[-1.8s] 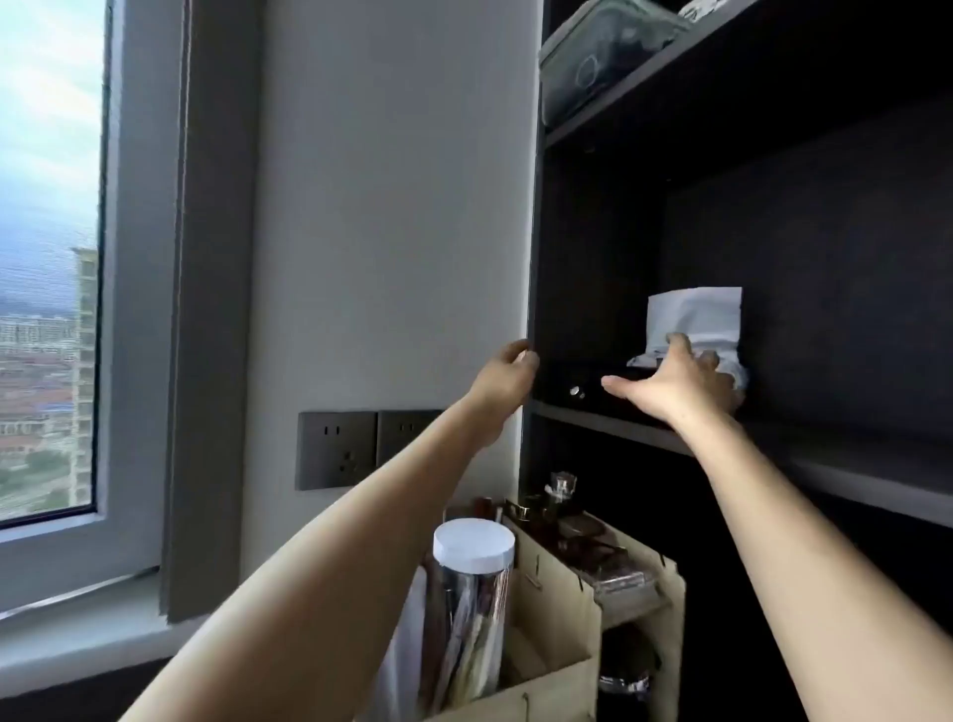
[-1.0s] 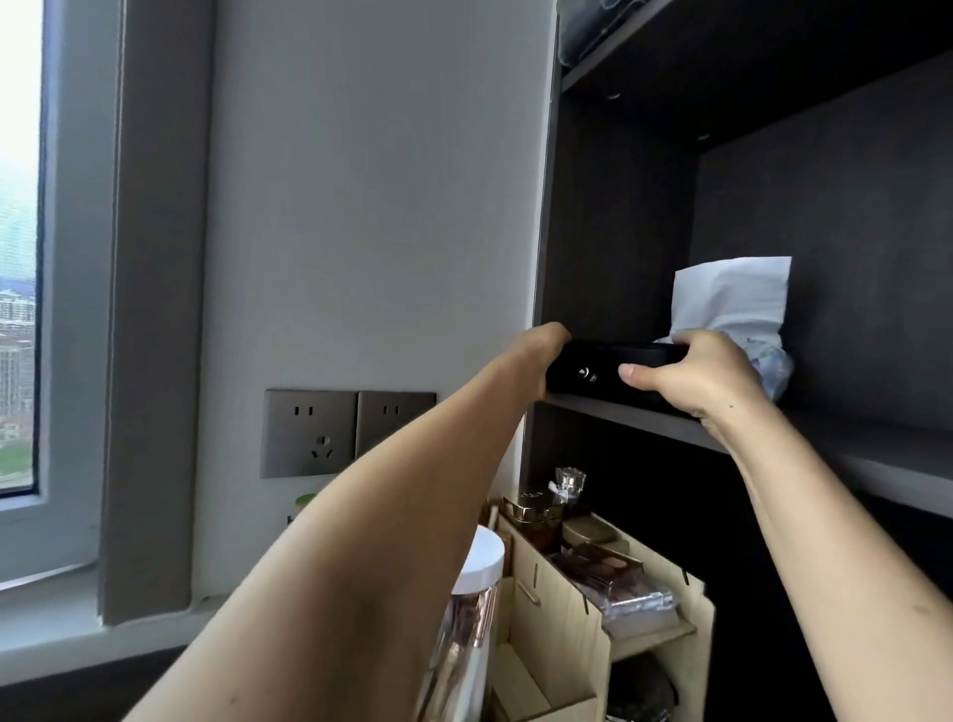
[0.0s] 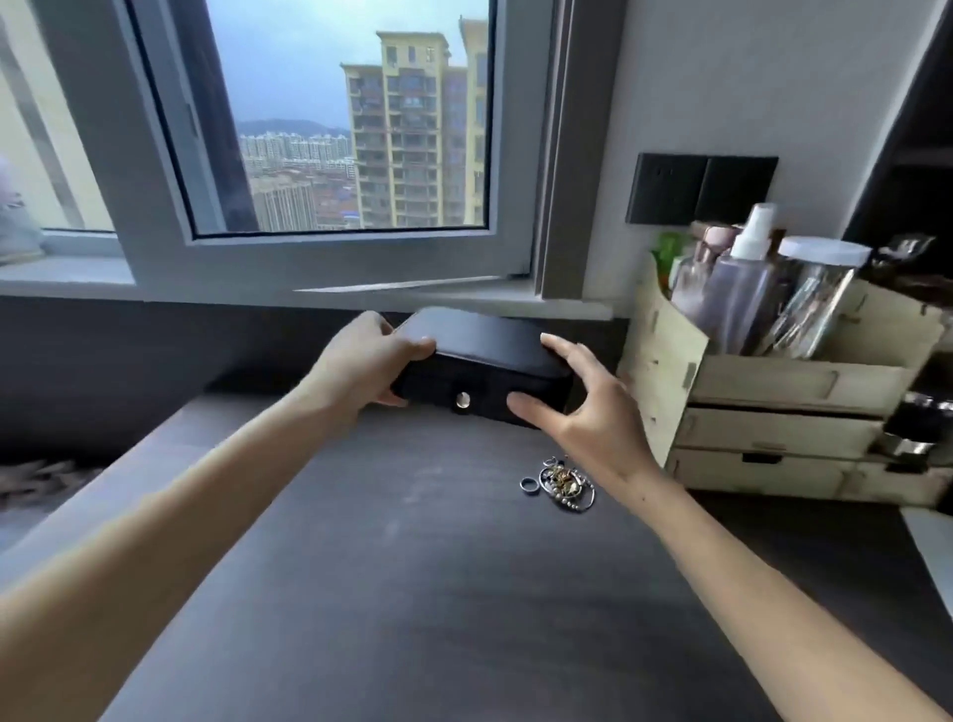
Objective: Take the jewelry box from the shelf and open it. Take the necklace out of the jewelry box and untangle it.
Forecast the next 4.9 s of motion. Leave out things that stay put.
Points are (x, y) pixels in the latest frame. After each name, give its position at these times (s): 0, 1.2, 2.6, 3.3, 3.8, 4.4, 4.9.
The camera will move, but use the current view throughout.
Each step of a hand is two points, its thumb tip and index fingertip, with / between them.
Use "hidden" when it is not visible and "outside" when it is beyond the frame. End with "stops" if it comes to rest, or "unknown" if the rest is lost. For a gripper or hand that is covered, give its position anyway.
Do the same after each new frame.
black jewelry box: (479, 368) (434, 473) stops
tangled gold and silver link necklace: hidden hidden (465, 472) (402, 502) (344, 573) (348, 601) (355, 597)
left hand: (433, 342)/(412, 353) (386, 456)/(404, 419) (389, 400)/(393, 389) (383, 500)/(391, 494) (279, 544)/(285, 546) (295, 557)/(283, 553) (280, 592)/(283, 586)
right hand: (508, 397)/(537, 331) (466, 449)/(473, 426) (465, 461)/(468, 467) (379, 491)/(377, 488) (328, 558)/(333, 544) (335, 591)/(341, 584) (343, 581)/(349, 583)

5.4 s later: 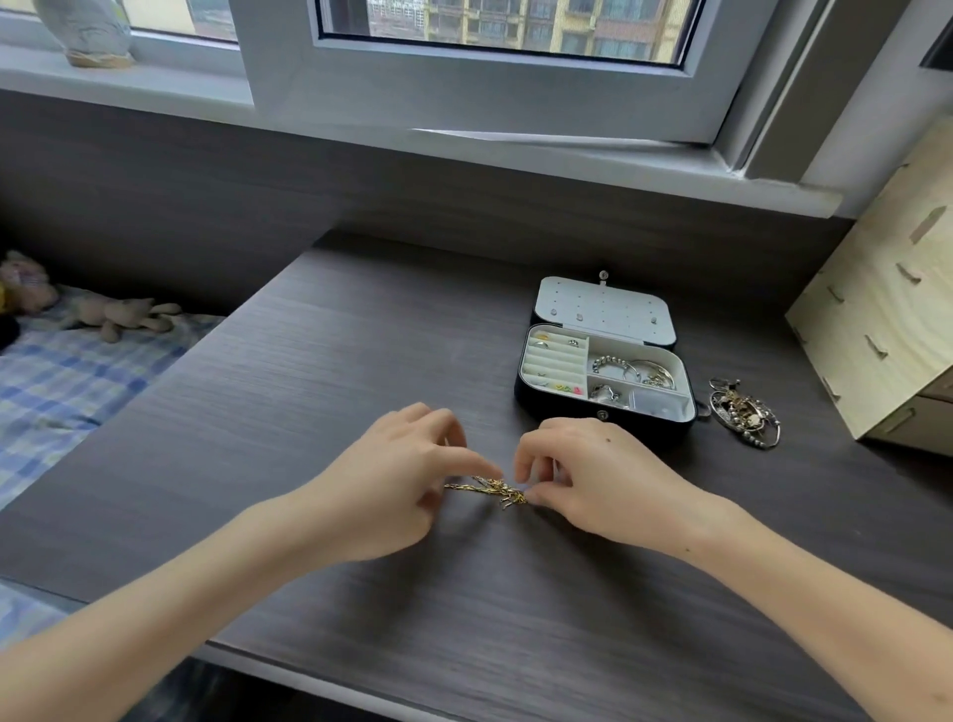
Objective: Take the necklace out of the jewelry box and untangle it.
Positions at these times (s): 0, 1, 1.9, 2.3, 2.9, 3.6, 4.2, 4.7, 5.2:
thin necklace with leaf pendants: (652, 374) (652, 374) (649, 379) (670, 348) (761, 516) (732, 539) (712, 541) (706, 567) (716, 567)
left hand: (416, 488)/(494, 483) (527, 383)/(564, 386) (597, 350)/(629, 355) (651, 355)/(677, 337) (776, 508)/(745, 522) (768, 511)/(731, 478) (751, 548)/(729, 511) (739, 567)/(708, 489) (568, 388)/(580, 393)
right hand: (519, 485)/(511, 479) (667, 366)/(662, 370) (669, 378)/(679, 377) (685, 329)/(682, 345) (784, 503)/(797, 519) (753, 505)/(761, 506) (743, 549)/(774, 537) (773, 584)/(779, 546) (638, 383)/(637, 392)

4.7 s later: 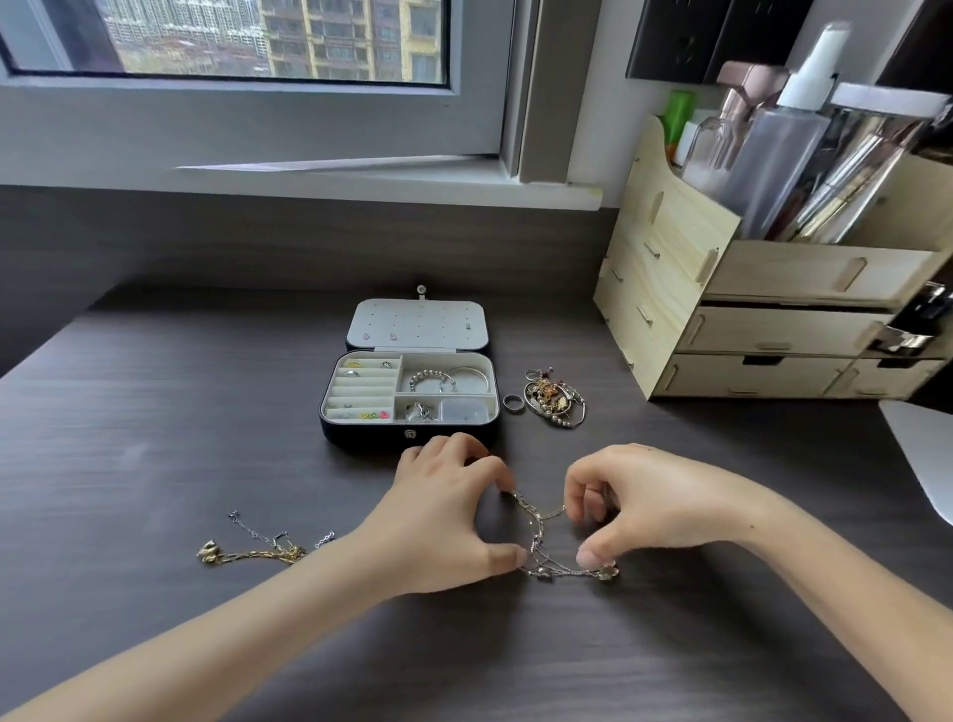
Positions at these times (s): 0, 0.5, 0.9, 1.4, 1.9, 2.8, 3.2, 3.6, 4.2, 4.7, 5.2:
thin necklace with leaf pendants: (545, 551) (495, 521) stops
silver necklace with turtle-shaped pendant: (417, 411) (417, 411) (419, 417) (416, 395) (446, 417) (444, 559) (420, 517) (396, 490) stops
left hand: (527, 556)/(517, 481) (369, 415)/(380, 417) (369, 401)/(384, 404) (393, 421)/(382, 415) (361, 392)/(365, 398) (428, 544)/(407, 521) (392, 468)/(375, 478) (355, 442)/(337, 455) (329, 482)/(381, 472) (304, 538)/(394, 516) (289, 466)/(363, 466)
right hand: (569, 559)/(573, 520) (437, 395)/(441, 403) (396, 416)/(435, 402) (408, 378)/(442, 401) (425, 392)/(437, 405) (402, 534)/(414, 518) (445, 521)/(429, 501) (436, 510)/(409, 490) (426, 398)/(425, 401) (418, 415)/(397, 423) (421, 410)/(420, 424)

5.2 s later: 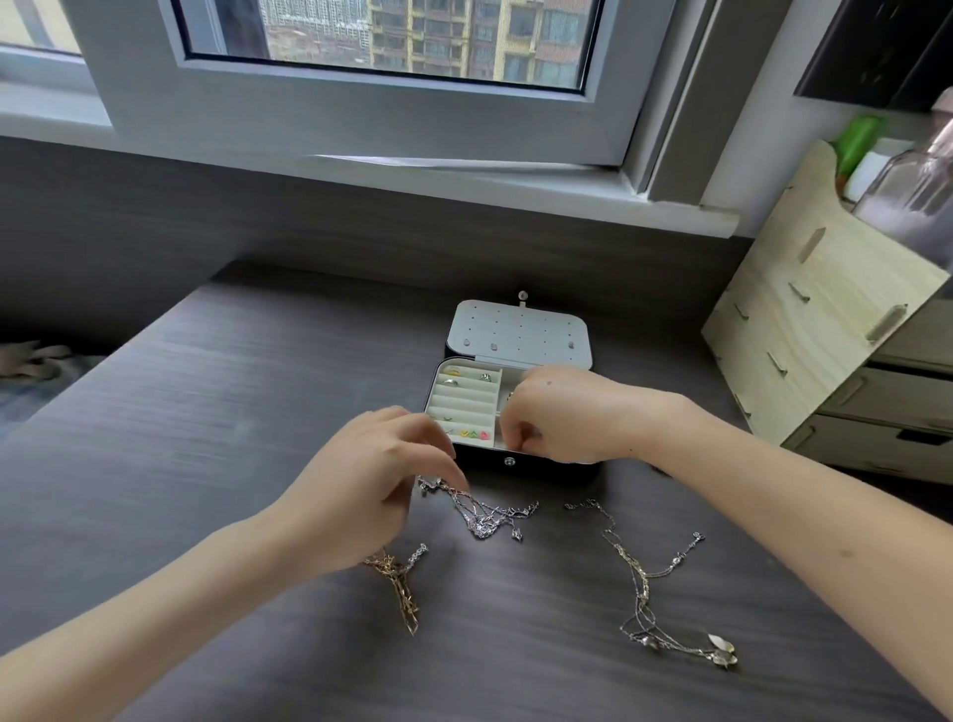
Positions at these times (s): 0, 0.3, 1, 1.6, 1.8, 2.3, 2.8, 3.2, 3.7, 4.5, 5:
black jewelry box: (505, 409) (505, 409) (505, 409) (505, 409) (505, 409) (505, 409) (505, 409) (515, 412) (519, 403) (536, 337) (530, 339)
rose-gold necklace with ball pendant: (513, 433) (514, 426) (515, 405) (301, 412) (244, 455) (243, 480) (214, 511) stops
left hand: (389, 471)/(464, 485) (384, 438)/(447, 456) (467, 413)/(499, 387) (333, 411)/(334, 396) (257, 434)/(259, 428) (273, 470)/(260, 468) (375, 396)/(357, 419) (435, 404)/(427, 421) (417, 401)/(424, 401) (457, 328)/(463, 341) (411, 476)/(413, 488)
right hand: (523, 432)/(517, 446) (519, 439)/(510, 449) (528, 396)/(524, 399) (351, 382)/(345, 385) (300, 419)/(294, 425) (330, 447)/(309, 436) (563, 355)/(561, 371) (588, 355)/(595, 362) (561, 355)/(579, 353) (592, 290)/(605, 279) (492, 500)/(502, 507)

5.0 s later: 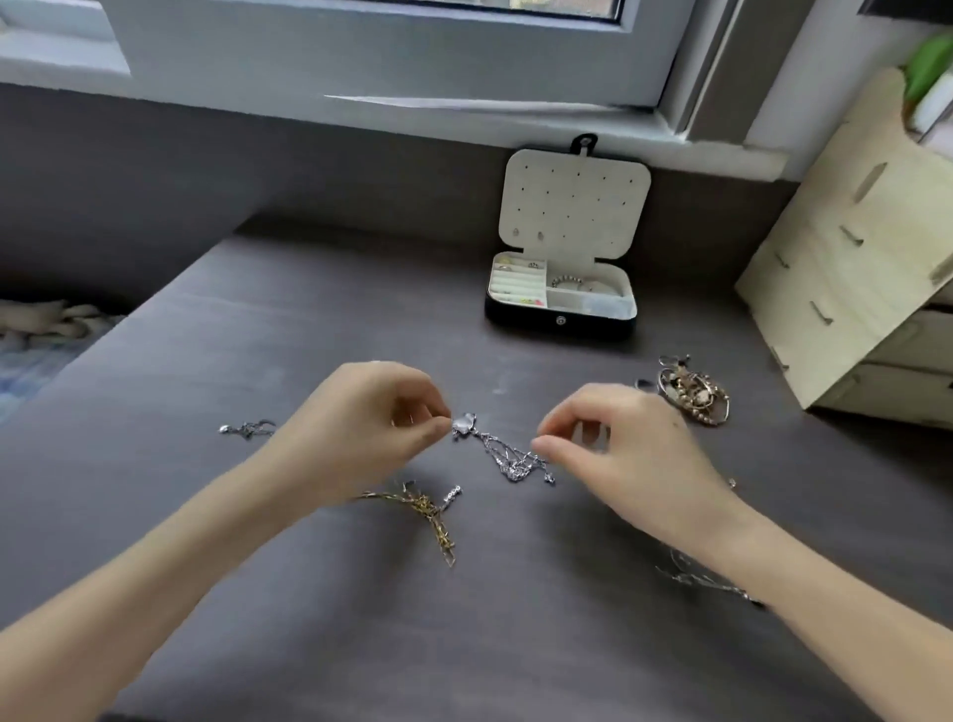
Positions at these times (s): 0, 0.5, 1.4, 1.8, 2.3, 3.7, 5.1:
tangled gold and silver link necklace: (421, 505) (422, 514) (451, 539) (426, 529) (398, 539) (441, 563) (443, 529)
left hand: (444, 422)/(446, 433) (366, 516)/(373, 520) (431, 520)/(427, 531) (412, 501)/(411, 516) (406, 511)/(398, 520) (404, 496)/(392, 511) (317, 554)/(428, 571)
right hand: (526, 445)/(537, 451) (438, 506)/(451, 504) (446, 537)/(455, 537) (435, 553)/(440, 551) (412, 551)/(408, 532) (463, 594)/(465, 593) (479, 510)/(485, 517)

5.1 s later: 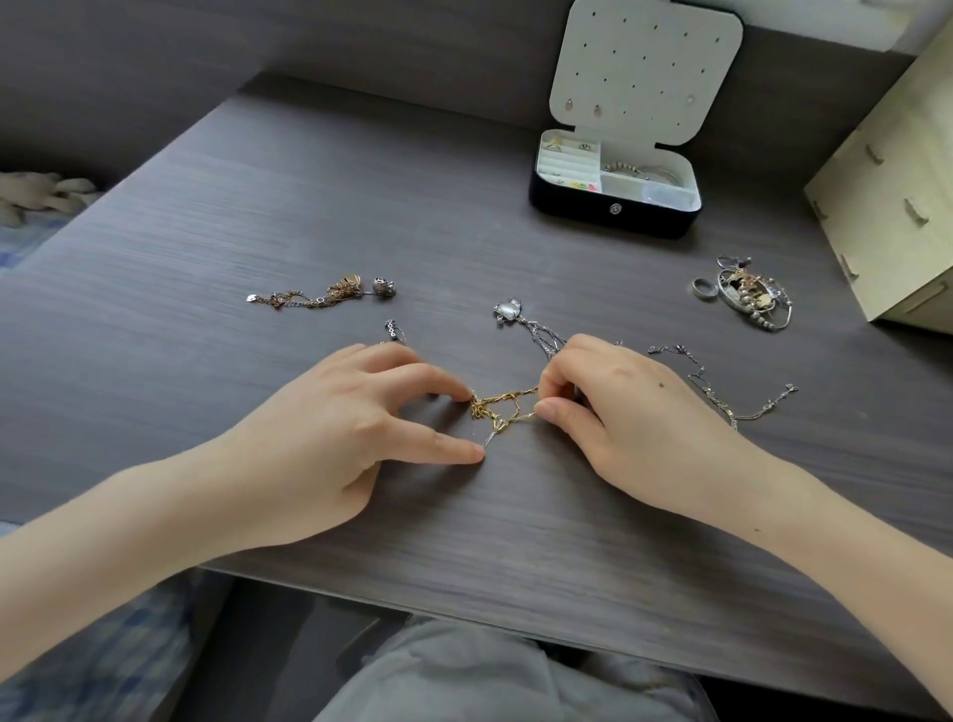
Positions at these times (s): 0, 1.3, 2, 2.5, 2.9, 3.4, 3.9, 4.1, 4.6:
tangled gold and silver link necklace: (491, 408) (469, 417) (498, 436) (497, 436) (489, 439) (484, 433) (489, 434) (491, 433) (474, 414)
left hand: (365, 421)/(475, 448) (359, 436)/(480, 467) (442, 412)/(486, 430) (420, 398)/(487, 423) (388, 399)/(474, 439) (376, 404)/(457, 436) (394, 393)/(484, 421) (394, 387)/(472, 420) (389, 384)/(439, 409)
right hand: (530, 392)/(537, 399) (512, 433)/(489, 428) (491, 413)/(500, 418) (485, 410)/(506, 416) (486, 401)/(511, 410) (497, 398)/(504, 402) (475, 409)/(499, 402) (489, 407)/(506, 396) (488, 402)/(489, 408)

